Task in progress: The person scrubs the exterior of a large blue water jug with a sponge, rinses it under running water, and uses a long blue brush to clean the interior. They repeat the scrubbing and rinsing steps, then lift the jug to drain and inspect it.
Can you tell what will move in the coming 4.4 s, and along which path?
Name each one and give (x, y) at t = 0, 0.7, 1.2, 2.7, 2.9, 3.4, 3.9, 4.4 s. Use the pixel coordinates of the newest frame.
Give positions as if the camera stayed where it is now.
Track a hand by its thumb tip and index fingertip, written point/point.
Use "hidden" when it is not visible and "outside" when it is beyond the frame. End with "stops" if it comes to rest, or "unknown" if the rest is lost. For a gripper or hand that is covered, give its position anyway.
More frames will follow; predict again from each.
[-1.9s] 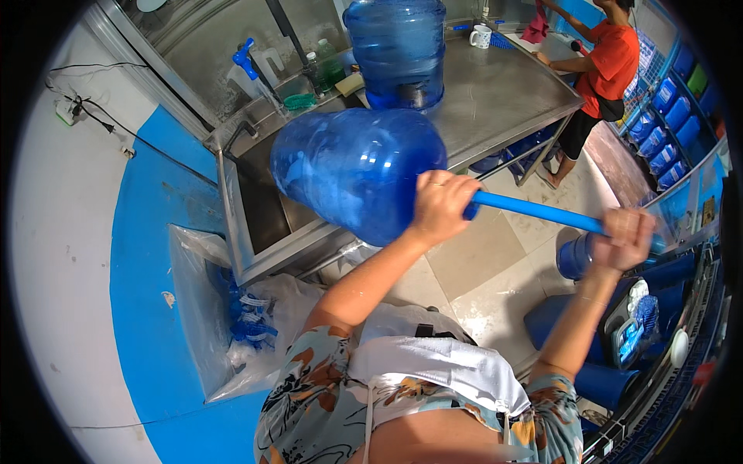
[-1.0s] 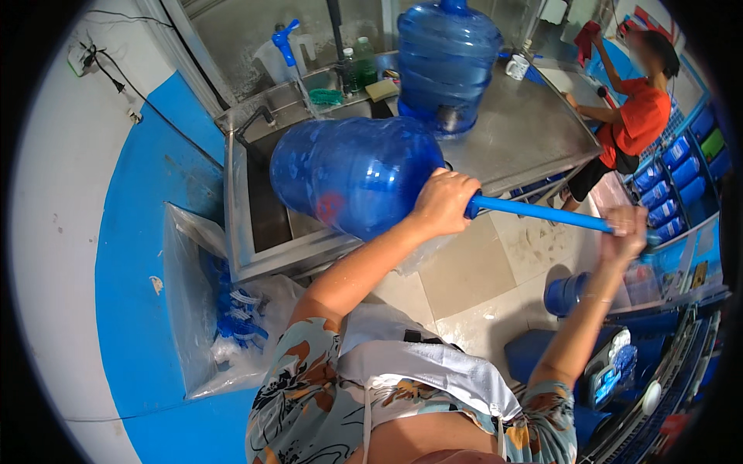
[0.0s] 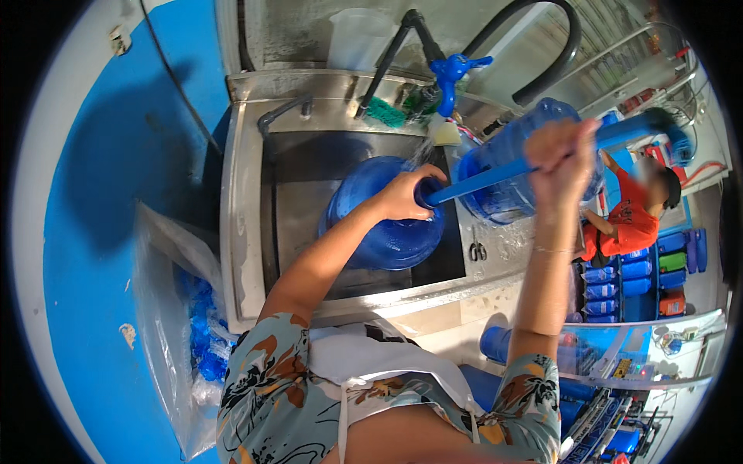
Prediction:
large blue water jug: (383, 215) (351, 211) (311, 221) (322, 203) (322, 203) (322, 203) (322, 203) (320, 197)
long blue-handled brush: (511, 171) (265, 104) (212, 197) (298, 127) (298, 127) (298, 127) (298, 127) (265, 108)
large blue water jug: (522, 165) (522, 165) (522, 165) (607, 192) (607, 195) (603, 192) (596, 195) (595, 199)
left hand: (433, 213)/(441, 183) (352, 165)/(333, 161) (280, 187)/(236, 204) (544, 188)/(536, 173) (575, 182)/(566, 167) (591, 170)/(583, 163) (503, 212)/(502, 211) (281, 134)/(246, 134)
right hand: (595, 125)/(566, 157) (574, 147)/(565, 140) (525, 128)/(515, 122) (631, 173)/(630, 162) (637, 171)/(635, 165) (640, 167)/(640, 176) (630, 181)/(637, 187) (378, 186)/(368, 186)

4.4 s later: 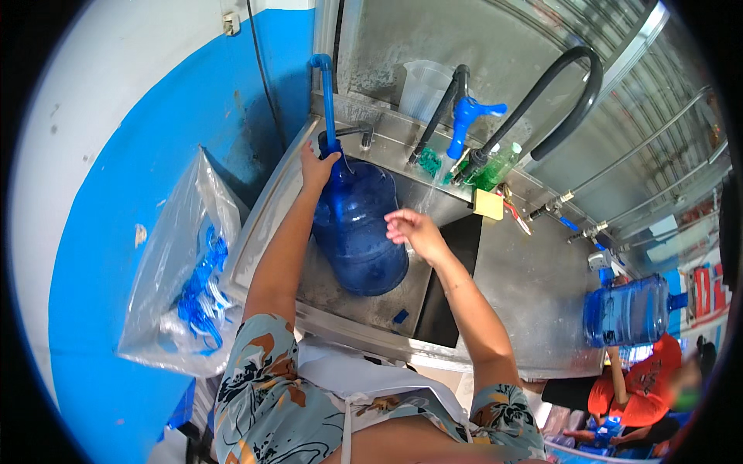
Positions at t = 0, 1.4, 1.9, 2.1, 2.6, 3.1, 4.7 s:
large blue water jug: (358, 226) (393, 256) (399, 261) (400, 264) (406, 261) (397, 255) (397, 253)
long blue-handled brush: (330, 125) (497, 223) (512, 218) (513, 215) (528, 212) (526, 217) (522, 283)
left hand: (337, 153)/(310, 143) (448, 251)/(446, 232) (457, 267)/(466, 245) (472, 273)/(475, 225) (462, 269)/(475, 248) (461, 249)/(454, 214) (440, 257)/(454, 233)
right hand: (398, 225)/(390, 222) (645, 183)/(607, 190) (499, 218)/(483, 245) (508, 212)/(491, 240) (523, 202)/(502, 231) (598, 185)/(570, 211) (513, 254)/(496, 276)

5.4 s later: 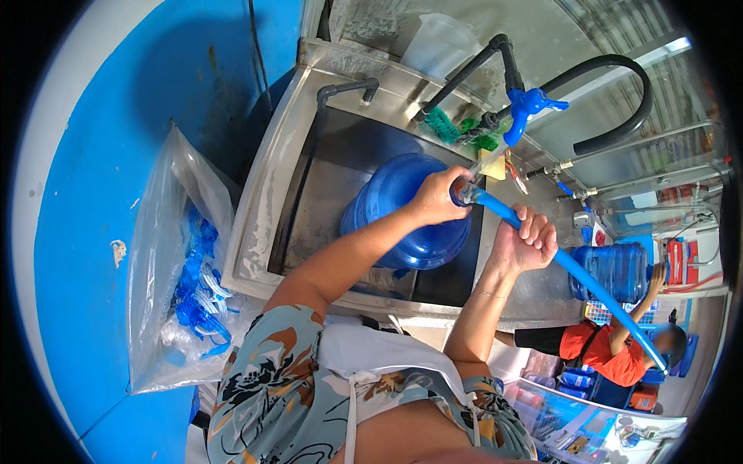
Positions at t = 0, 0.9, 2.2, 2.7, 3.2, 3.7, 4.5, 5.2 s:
large blue water jug: (409, 212) (408, 209) (401, 214) (416, 217) (465, 224) (448, 203) (377, 201) (376, 207)
long blue-handled brush: (563, 258) (574, 263) (319, 160) stops
left hand: (468, 209)/(469, 177) (469, 196)/(475, 162) (439, 201)/(429, 175) (286, 172)/(308, 129) (380, 203)/(393, 211) (376, 191)/(377, 198) (361, 185)/(341, 153) (366, 213)/(339, 178)
right hand: (554, 236)/(537, 250) (574, 245)/(553, 252) (543, 80)/(571, 66) (520, 215)/(503, 204) (558, 248)/(556, 229) (524, 209)/(525, 205) (379, 156)/(374, 113) unknown

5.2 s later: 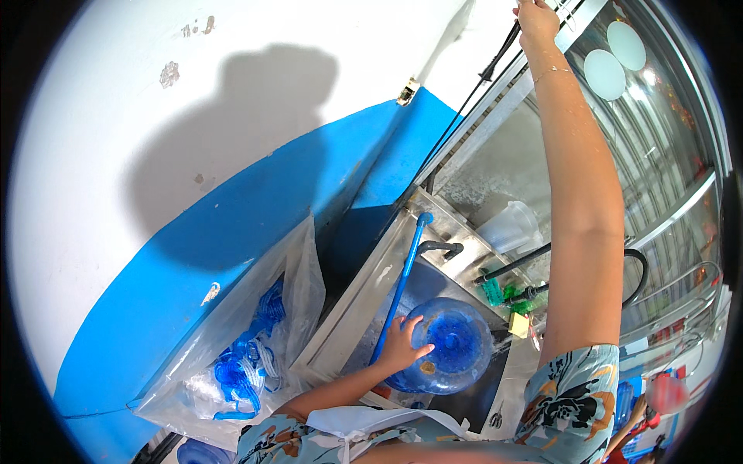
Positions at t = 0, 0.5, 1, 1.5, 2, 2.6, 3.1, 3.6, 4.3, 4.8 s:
large blue water jug: (441, 346) (442, 345) (447, 333) (463, 337) (470, 359) (475, 364) (485, 371) (486, 359) (479, 369) (465, 381)
left hand: (432, 348)/(419, 317) (430, 345)/(418, 313) (436, 316)/(427, 287) (456, 291)/(452, 283) (468, 345)/(467, 332) (458, 403)/(471, 400) (449, 351)/(461, 341) (447, 348)/(459, 337) (451, 350)/(462, 338) (443, 353)/(453, 332)
right hand: outside (496, 51)/(524, 26) (468, 350)/(473, 322) (496, 345)/(511, 335) (505, 379)/(508, 372) (487, 327)/(491, 322) (515, 364)/(517, 362) (474, 385)/(489, 358) (496, 373)/(505, 361) (479, 395)/(501, 375)

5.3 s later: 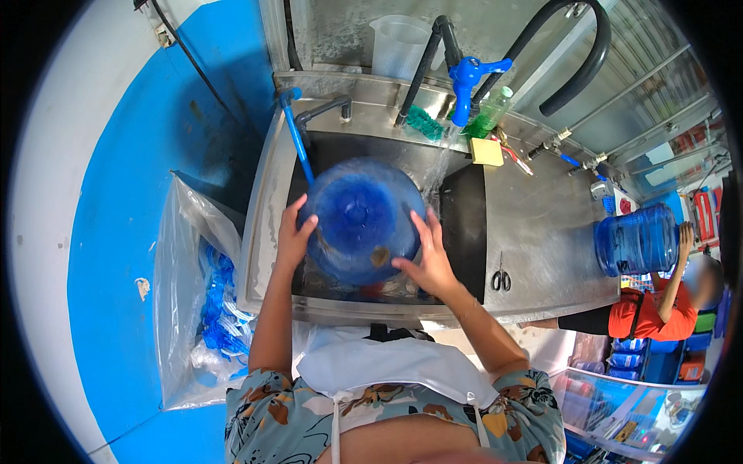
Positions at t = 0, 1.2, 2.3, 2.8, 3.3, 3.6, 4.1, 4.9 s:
large blue water jug: (361, 223) (428, 254) (371, 206) (399, 192) (428, 201) (430, 209) (416, 233) (407, 212)
blue faucet handle: (481, 70) (465, 70) (471, 74) stops
left hand: (314, 219)/(304, 197) (427, 199)/(424, 181) (335, 209)/(310, 193) (383, 151)/(351, 138) (438, 167)/(404, 142) (437, 188)/(408, 155) (386, 239)/(360, 198) (380, 210)/(355, 175)
right hand: (395, 262)/(415, 213) (454, 132)/(496, 72) (403, 190)/(417, 162) (445, 154)/(451, 145) (487, 187)/(492, 180) (488, 208)/(493, 197) (446, 240)/(472, 213) (444, 210)/(464, 188)

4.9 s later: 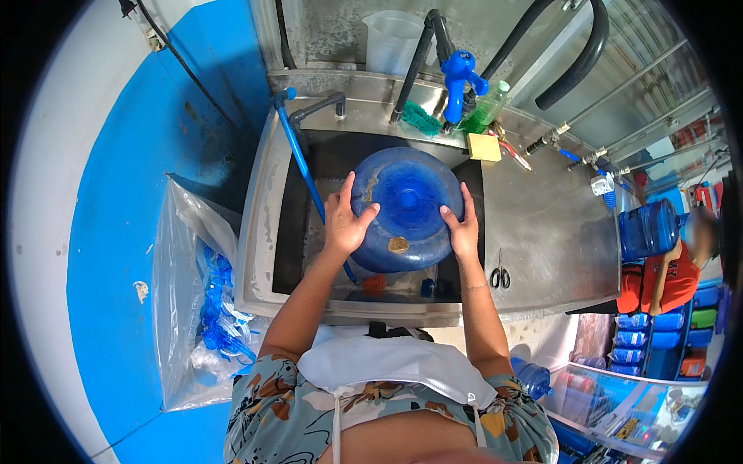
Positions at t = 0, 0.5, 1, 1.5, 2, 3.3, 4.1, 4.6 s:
large blue water jug: (403, 210) (416, 202) (403, 205) (364, 211) (421, 211) (354, 194) (433, 243) (433, 257)
left hand: (376, 208)/(349, 173) (390, 194)/(362, 158) (374, 198)/(346, 165) (321, 214)/(303, 184) (381, 209)/(367, 172) (289, 173)/(295, 160) (424, 290)/(414, 250) (412, 216)/(421, 210)
right hand: (441, 207)/(461, 185) (458, 199)/(477, 176) (443, 200)/(463, 176) (402, 216)/(426, 177) (469, 218)/(485, 192) (411, 178)/(410, 150) (478, 177)/(481, 180) (431, 270)/(422, 256)

